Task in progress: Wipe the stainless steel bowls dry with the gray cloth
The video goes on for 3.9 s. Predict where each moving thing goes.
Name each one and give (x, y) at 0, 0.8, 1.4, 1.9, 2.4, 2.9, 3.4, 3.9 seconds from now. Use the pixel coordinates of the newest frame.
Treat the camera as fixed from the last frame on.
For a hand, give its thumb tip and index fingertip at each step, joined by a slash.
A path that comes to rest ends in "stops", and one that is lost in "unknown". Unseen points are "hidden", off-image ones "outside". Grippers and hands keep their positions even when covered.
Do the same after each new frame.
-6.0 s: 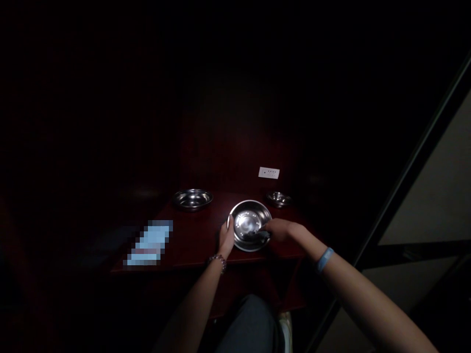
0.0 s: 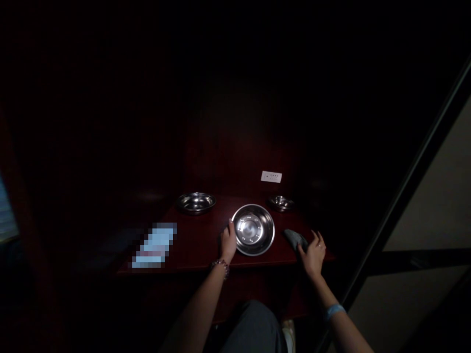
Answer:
large stainless steel bowl: (252, 229) (251, 226) (252, 219) (243, 232) (245, 234) (244, 235) (244, 235) (243, 229)
gray cloth: (297, 241) (299, 245) (299, 245) (299, 245) (296, 242) (290, 251) (265, 228) (233, 223)
left hand: (231, 221)/(239, 230) (229, 221)/(234, 220) (227, 218)/(238, 216) (223, 221)/(228, 225) (224, 220)/(229, 226) stops
right hand: (300, 242)/(310, 230) (256, 251)/(250, 246) (268, 223)/(262, 220) (264, 235)/(259, 235) (294, 248)/(292, 234) (290, 269)/(286, 249) (266, 239)/(263, 221) (226, 240)/(218, 227)

